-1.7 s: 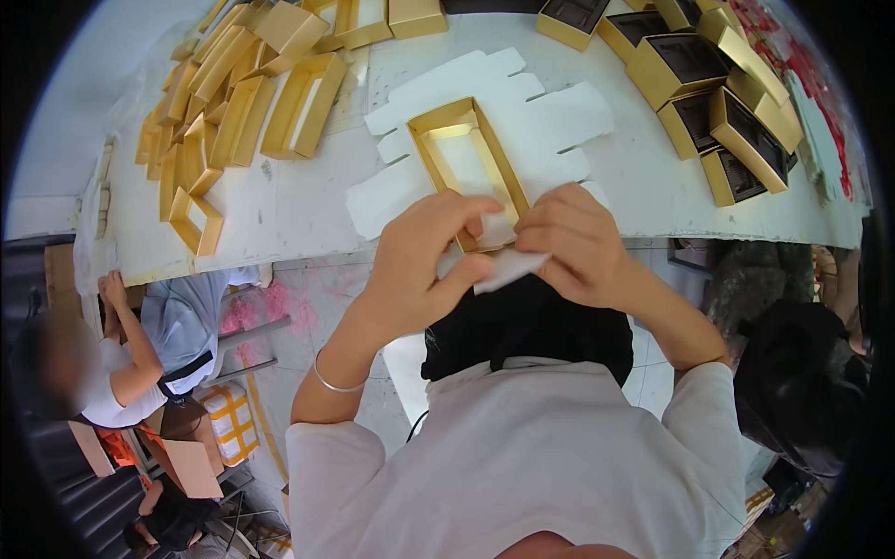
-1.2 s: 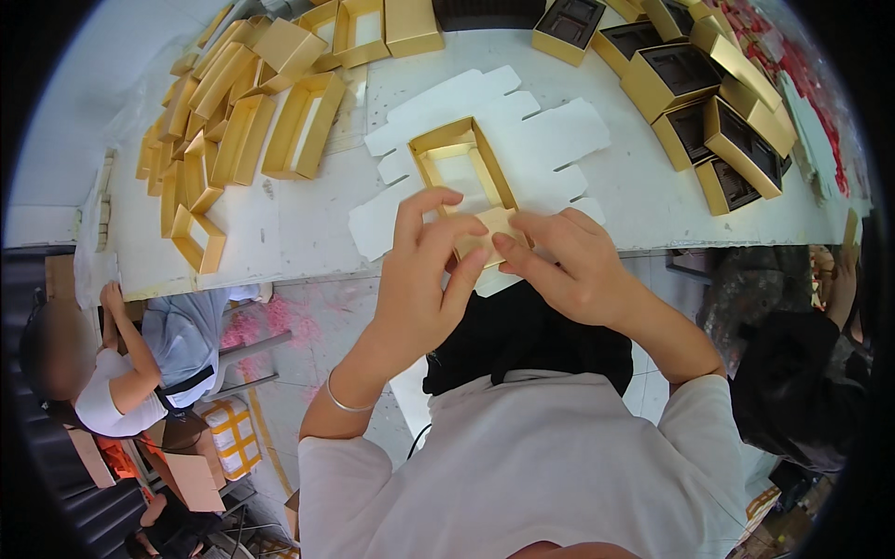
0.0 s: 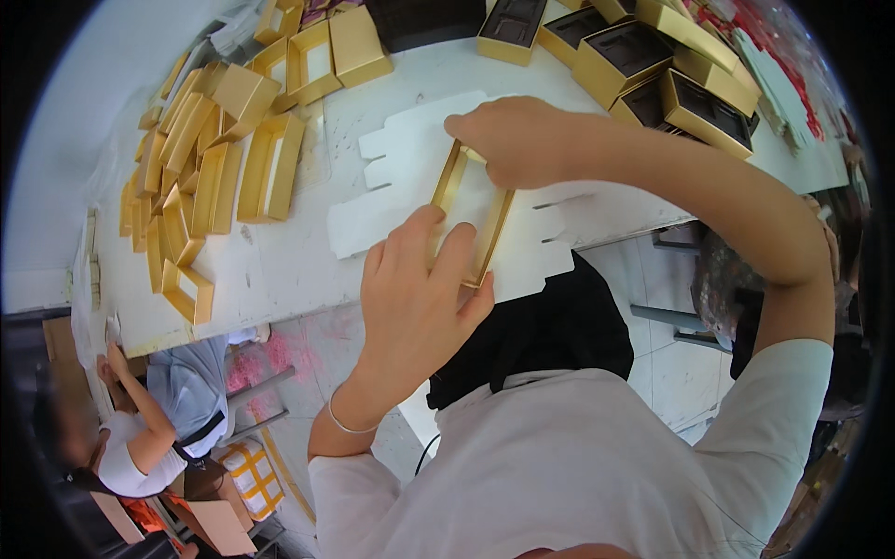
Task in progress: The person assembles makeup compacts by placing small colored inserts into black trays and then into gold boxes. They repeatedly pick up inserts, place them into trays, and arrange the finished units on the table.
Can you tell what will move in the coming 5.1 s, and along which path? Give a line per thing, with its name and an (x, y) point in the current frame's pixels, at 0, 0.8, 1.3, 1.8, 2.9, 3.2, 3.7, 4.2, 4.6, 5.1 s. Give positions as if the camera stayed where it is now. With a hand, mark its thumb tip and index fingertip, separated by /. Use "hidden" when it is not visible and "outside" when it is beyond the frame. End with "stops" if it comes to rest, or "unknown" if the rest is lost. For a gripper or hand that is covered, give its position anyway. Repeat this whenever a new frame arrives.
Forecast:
gold box folded from card: (468, 210) (485, 212) (483, 218) (497, 226) (479, 240) (486, 242) outside outside (740, 63) (703, 62)
black plastic tray: hidden hidden outside (509, 221) (477, 236) (487, 238) outside outside (752, 60) (715, 66)
stack of flat white box blanks: (420, 189) (420, 189) (420, 189) (420, 189) (420, 189) (420, 189) (477, 190) (415, 188) (393, 212) (184, 228)
left hand: (474, 278)/(464, 238) (469, 275)/(421, 205) (462, 276)/(412, 182) (460, 273)/(449, 178) (452, 277)/(441, 196) (449, 279)/(452, 223) (477, 309)/(451, 207) (405, 282)/(435, 234) (350, 306)/(388, 263) (200, 299)/(186, 263)
right hand: (504, 163)/(477, 148) outside outside (520, 199)/(487, 192) (533, 326)/(526, 224) (538, 272)/(516, 242) (748, 34)/(736, 6) (708, 18)/(704, 1) (771, 109)/(770, 89) (721, 111)/(730, 88)

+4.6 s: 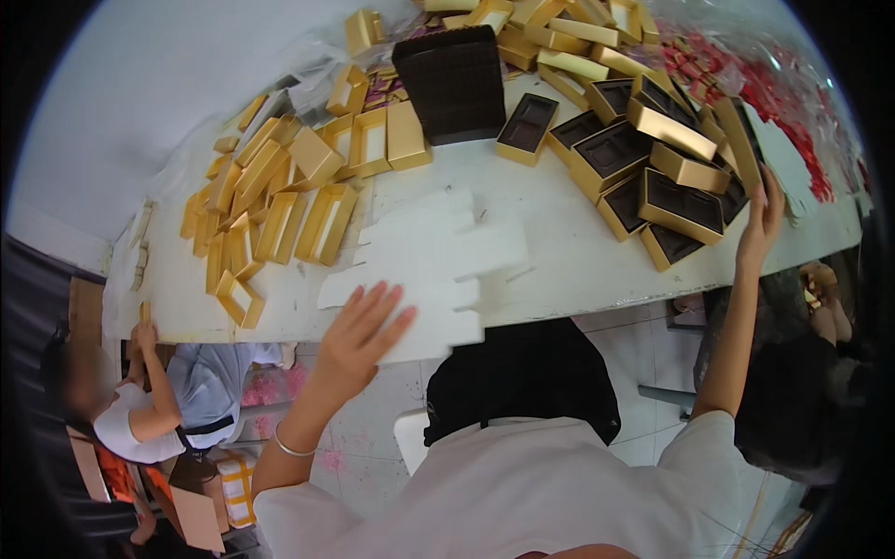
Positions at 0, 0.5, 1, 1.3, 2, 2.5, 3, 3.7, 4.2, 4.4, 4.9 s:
gold box folded from card: (736, 143) (697, 149) (693, 160) (640, 161) (431, 152) (441, 161) stops
black plastic tray: (747, 137) (709, 150) (696, 159) (640, 160) (428, 152) (438, 160) stops
stack of flat white box blanks: (420, 273) (249, 247) (259, 245) (259, 245) (259, 245) (259, 245) (259, 245) hidden hidden hidden hidden
gold box with black tray: hidden hidden (723, 135) (723, 135) (723, 135) (723, 135) (696, 142) (704, 157) stops
gold box with black tray: hidden hidden (728, 162) (728, 162) (728, 162) (728, 162) (709, 185) (691, 204) stops
gold box with black tray: hidden hidden hidden hidden (629, 148) (629, 148) (607, 170) (639, 130) stops
gold box with black tray: hidden hidden hidden hidden (480, 310) (543, 276) (559, 279) (562, 276) (575, 267) stops
gold box with black tray: hidden hidden hidden (626, 96) (503, 120) stops
gold box with black tray: hidden hidden hidden (588, 122) (349, 170) (345, 182) stops
gold box with black tray: hidden hidden (652, 182) (593, 186) (375, 211) stops
empty gold box: hidden hidden hidden hidden (631, 71) (631, 71) (631, 71) (622, 87) (627, 79) stops
left hand: (377, 337)/(410, 308) (251, 306)/(246, 275) (634, 273)/(641, 189) (580, 283)/(593, 222) (375, 252)/(348, 208) (536, 327)/(556, 270) (544, 311)/(537, 261) (551, 312)/(545, 261) (623, 237)/(617, 200) (637, 130)/(647, 136) (585, 137)/(612, 141)
right hand: (758, 185)/(761, 164) (707, 195)/(719, 171) (690, 201)/(707, 177) (630, 212)/(649, 178) (430, 249)/(421, 195) (569, 333)/(555, 305) (644, 174)/(652, 142) (655, 118)/(656, 103) (665, 120)/(667, 101) (677, 110)/(685, 97) (674, 81)/(679, 63)

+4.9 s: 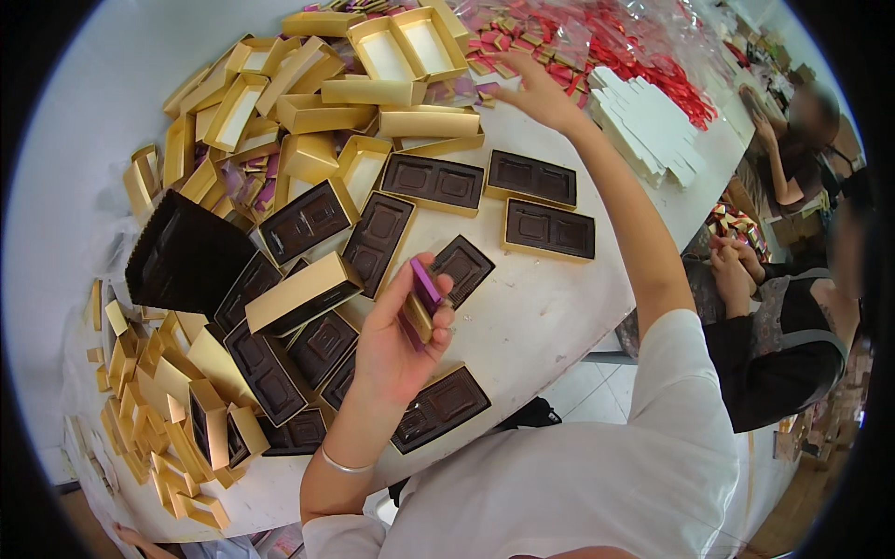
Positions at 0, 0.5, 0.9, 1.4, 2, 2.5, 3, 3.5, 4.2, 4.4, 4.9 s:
gold box with black tray: (531, 179) (531, 179) (531, 179) (531, 179) (531, 179) (531, 179) (530, 209) (551, 216) stops
gold box with black tray: (550, 231) (550, 231) (550, 231) (550, 231) (550, 231) (550, 231) (550, 231) (550, 231) (550, 231) (547, 273) (571, 287)
purple and gold square insert: hidden hidden (586, 165) (572, 184) (545, 202) (540, 218) (519, 210) (537, 217) stops
purple and gold square insert: hidden hidden (564, 207) (566, 289) (566, 289) (566, 289) (566, 289) (563, 289) (552, 293) (540, 285) (543, 294)
left hand: (392, 266)/(425, 253) (438, 293)/(444, 291) (513, 258)/(517, 215) (513, 279)/(508, 236) (513, 267)/(507, 224) (520, 218)/(511, 214) (511, 256)/(504, 227) (526, 271)/(512, 239) (524, 295)/(518, 260) (527, 291)/(519, 259) (450, 261)/(466, 265)
right hand: (489, 89)/(491, 58) (492, 136)/(489, 116) (574, 155)/(562, 140) (555, 190)/(555, 166) (548, 201)/(539, 193) (544, 226)/(531, 192) (524, 212)/(526, 203) (569, 300)/(563, 281) (553, 293)/(548, 280) (547, 295)/(540, 282) (522, 300)/(518, 264)

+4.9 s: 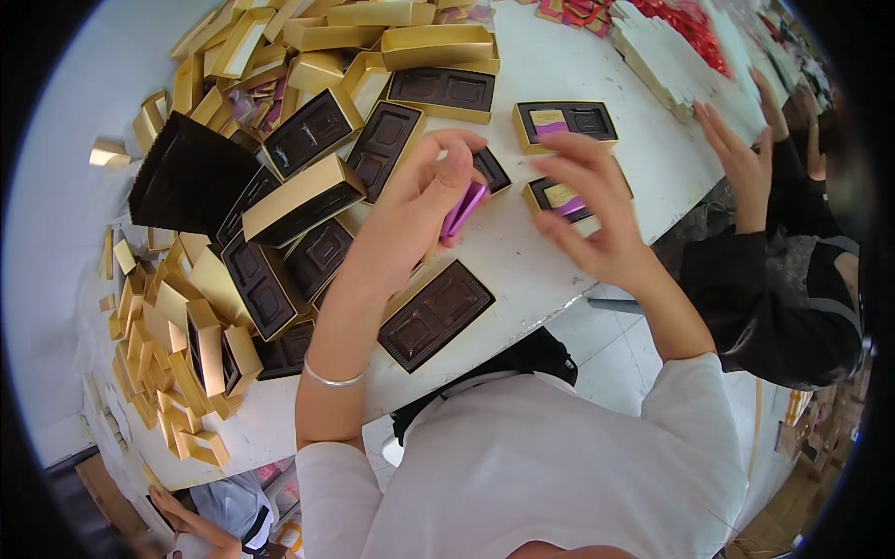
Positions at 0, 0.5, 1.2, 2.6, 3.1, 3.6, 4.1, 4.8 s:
purple and gold square insert: (468, 207) (450, 154) (480, 180) hidden (480, 177) (477, 191) stops
purple and gold square insert: hidden (407, 181) hidden hidden hidden hidden (450, 211) (434, 352)
purple and gold square insert: hidden (389, 212) hidden hidden hidden hidden (406, 269) (377, 410)
left hand: (461, 147)/(480, 160) (405, 137)/(425, 150) (470, 181)/(467, 191) (478, 228)/(447, 177) (469, 225)/(443, 189) (480, 229)/(447, 177) (416, 160)/(453, 155) (424, 333)/(445, 293)
right hand: (543, 207)/(538, 161) (521, 184)/(499, 139) (498, 196)/(482, 156) (484, 204)/(462, 184) (488, 200)/(477, 189) (500, 212)/(486, 190) (485, 270)/(474, 223) (465, 367)/(444, 354)

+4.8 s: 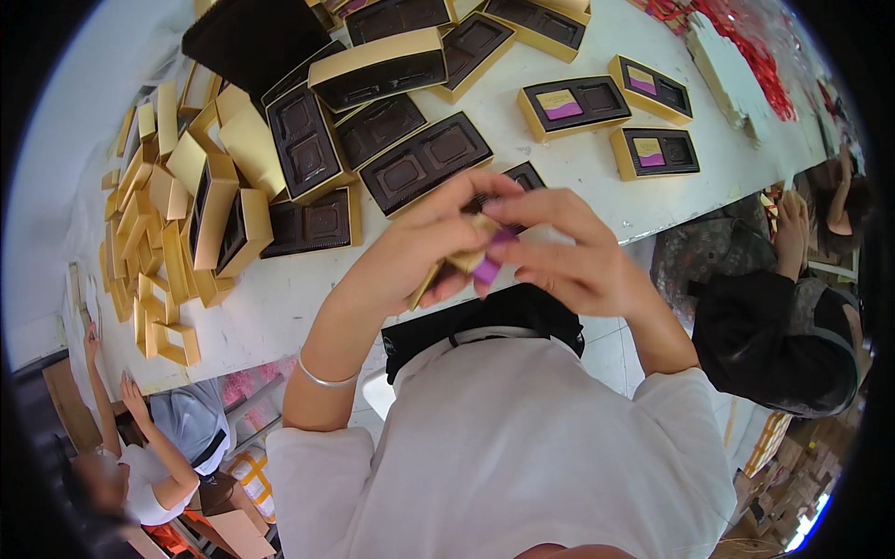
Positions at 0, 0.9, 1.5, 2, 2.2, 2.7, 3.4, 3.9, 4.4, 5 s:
gold box with black tray: (510, 187) (503, 251) (621, 181) stops
gold box with black tray: (538, 24) (538, 24) (539, 22) (581, 38) (589, 38) (569, 43) (575, 39) stops
purple and gold square insert: (484, 252) (599, 173) stops
purple and gold square insert: (427, 284) hidden hidden (548, 67) (576, 49) (553, 41) (558, 36) stops
left hand: (488, 218)/(510, 191) (457, 294)/(443, 217) (573, 124)/(552, 82) (534, 36)/(531, 23) (551, 26)/(551, 17) (537, 62)/(526, 40) (566, 28)/outside outside outside (473, 46)/(537, 55)
right hand: (517, 272)/(502, 248) (576, 188)/(592, 137) (583, 56)/(582, 35) (588, 91)/(579, 49) (574, 93)/(568, 53) (564, 51)/(556, 38) outside outside outside (522, 114)/(491, 53)

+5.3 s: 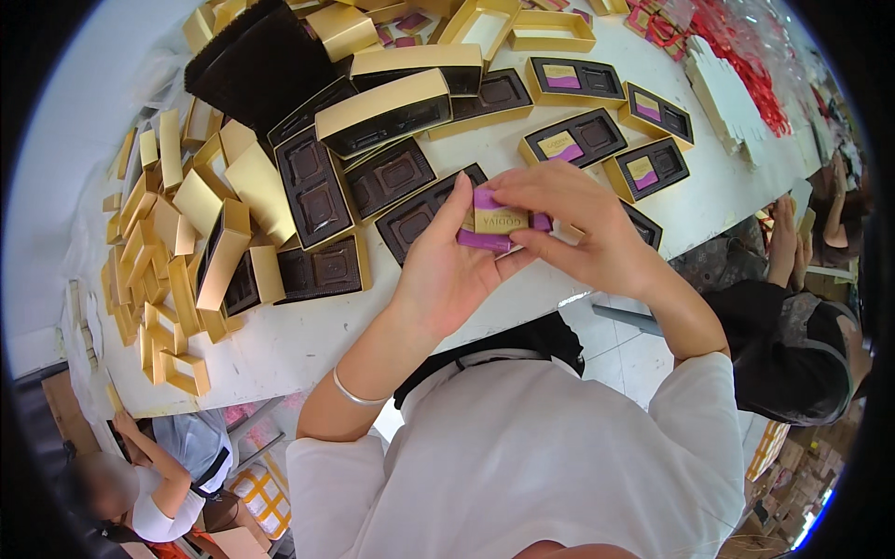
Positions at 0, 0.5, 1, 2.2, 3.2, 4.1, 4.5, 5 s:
gold box with black tray: (487, 101) (487, 101) (473, 89) (498, 105) stops
gold box with black tray: (420, 219) (420, 219) (420, 219) (420, 219) (420, 234) (464, 242) stops
gold box with black tray: (389, 177) (389, 177) (389, 177) (389, 177) (389, 177) (382, 184) (370, 193) (428, 187)
purple and gold square insert: (501, 215) (486, 169) hidden (484, 110) stops
purple and gold square insert: hidden (486, 204) hidden (423, 135) (422, 234) (453, 248) stops
purple and gold square insert: (484, 240) (467, 231) hidden (398, 150) hidden (435, 212) (379, 198) (414, 195)
left hand: (457, 175)/(513, 183) (481, 167)/(495, 203) (433, 137)/(438, 99) (422, 106)/(411, 56) (407, 265)/(393, 235) (387, 227)/(368, 186) (376, 225)/(339, 173) (417, 226)/(404, 171)
right hand: (523, 230)/(502, 193) (510, 226)/(499, 176) (502, 119)/(495, 105) (480, 110)/(460, 83) (424, 245)/(419, 233) (457, 218)/(433, 199) (408, 199)/(392, 189) (433, 197)/(425, 190)

